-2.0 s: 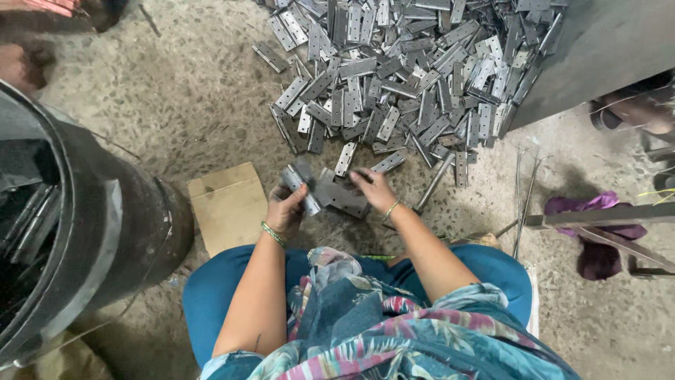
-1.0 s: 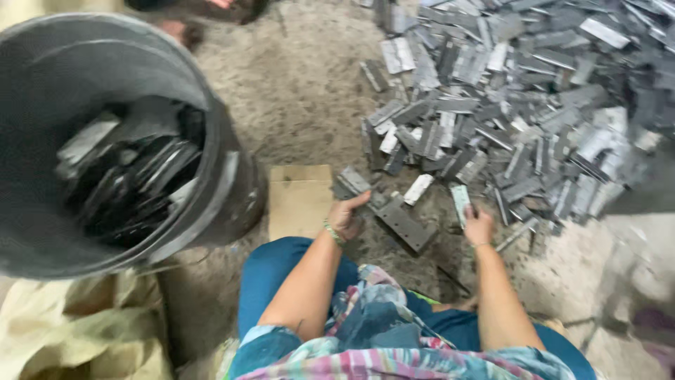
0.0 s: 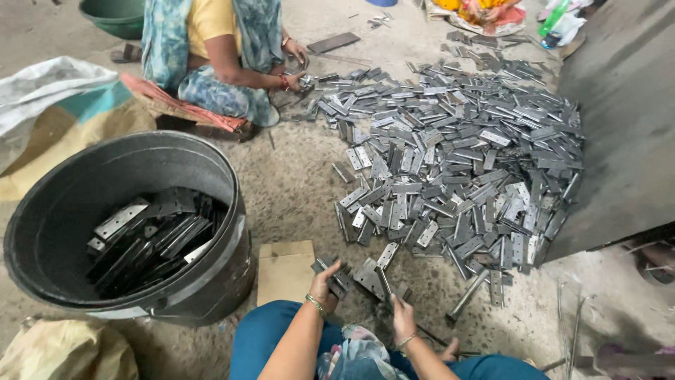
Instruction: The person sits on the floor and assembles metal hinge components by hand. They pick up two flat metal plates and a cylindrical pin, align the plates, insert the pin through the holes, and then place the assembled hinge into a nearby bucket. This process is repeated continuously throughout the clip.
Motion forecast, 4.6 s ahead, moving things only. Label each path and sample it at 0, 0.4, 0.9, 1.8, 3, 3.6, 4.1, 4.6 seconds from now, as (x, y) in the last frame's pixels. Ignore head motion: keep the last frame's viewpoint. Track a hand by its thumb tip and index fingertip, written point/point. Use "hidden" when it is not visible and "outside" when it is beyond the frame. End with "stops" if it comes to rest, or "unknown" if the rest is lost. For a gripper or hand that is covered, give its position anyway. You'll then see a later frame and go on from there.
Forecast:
stack of open metal hinges: (331, 274) (332, 277) (340, 283) (349, 280) (339, 269) (340, 269) (339, 267) (343, 278)
folded steel hinge: (385, 285) (397, 289) (395, 294) (368, 286) (361, 270) (352, 273) (352, 273) (353, 289)
folded steel hinge: (387, 254) (387, 254) (387, 254) (387, 254) (387, 254) (393, 262) (414, 268) (394, 298)
left hand: (338, 263)/(340, 261) (340, 266)/(340, 263) (356, 278)/(349, 273) (364, 288)/(357, 280) (351, 271)/(353, 269) (349, 267)/(343, 263) (348, 265)/(344, 261) (348, 269)/(347, 267)
right hand: (391, 293)/(387, 300) (396, 291)/(393, 294) (393, 288)/(387, 295) (375, 293)/(375, 295) (371, 278)/(371, 266) (397, 274)/(386, 260) (411, 268)/(412, 267) (392, 290)/(386, 296)

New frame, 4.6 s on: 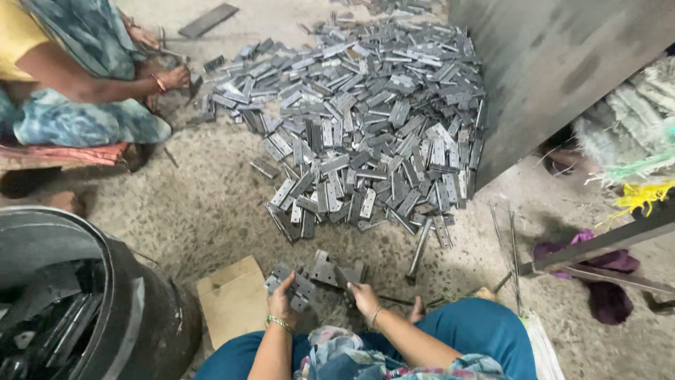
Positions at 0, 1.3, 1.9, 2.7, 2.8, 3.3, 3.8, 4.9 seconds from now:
folded steel hinge: (348, 283) (321, 288) (325, 290) (309, 287) (308, 288) hidden hidden hidden
long bent metal rod: (512, 255) (512, 255) (512, 255) (512, 255) (512, 255) (512, 255) (512, 255) (461, 203)
left hand: (292, 274)/(291, 272) (318, 285)/(304, 278) (321, 286)/(309, 278) (297, 278)/(299, 274) (298, 278)/(298, 272) (288, 277)/(287, 271) (280, 272)/(281, 268) (285, 268)/(281, 264)
right hand: (344, 277)/(340, 284) (329, 295)/(328, 286) (336, 285)/(335, 282) (311, 315)/(304, 302) (320, 308)/(314, 296) (427, 250)/(430, 246) (513, 306)/(525, 307) (463, 213)/(460, 204)

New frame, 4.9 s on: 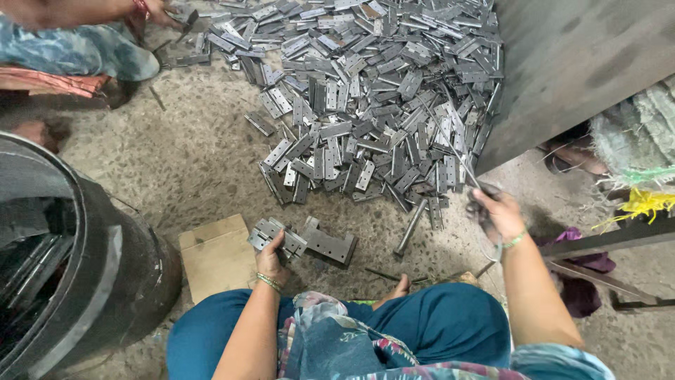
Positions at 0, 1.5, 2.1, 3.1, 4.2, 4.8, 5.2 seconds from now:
stack of open metal hinges: (277, 239) (264, 240) (262, 236) (258, 239) (259, 236) stops
long bent metal rod: (472, 188) (415, 220) (353, 166) (443, 222) (416, 222) (452, 172) (434, 145)
left hand: (281, 232)/(278, 227) (269, 231)/(265, 229) (268, 229)/(263, 227) (264, 230)/(260, 230) (264, 229)/(260, 228) (269, 229)/(264, 227) (269, 227)/(267, 226)
right hand: (475, 199)/(471, 189) (453, 273)/(442, 236) (360, 194)/(352, 166) (481, 257)/(464, 228) (458, 258)/(436, 228) (454, 205)/(462, 183) (430, 164)/(440, 159)

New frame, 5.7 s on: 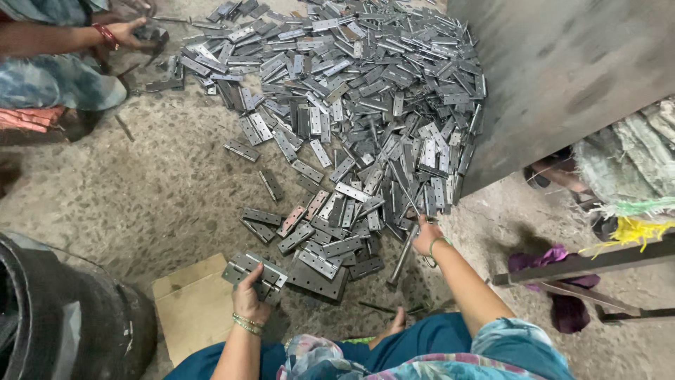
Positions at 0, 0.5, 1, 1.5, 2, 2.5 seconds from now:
long bent metal rod: (411, 204) (422, 255) (463, 172) (421, 216) (441, 260) (432, 200)
right hand: (417, 242)/(424, 215) (450, 298)/(440, 263) (448, 198)/(464, 187) (415, 247)/(429, 227) (466, 304)/(459, 271) (429, 221)/(435, 212)

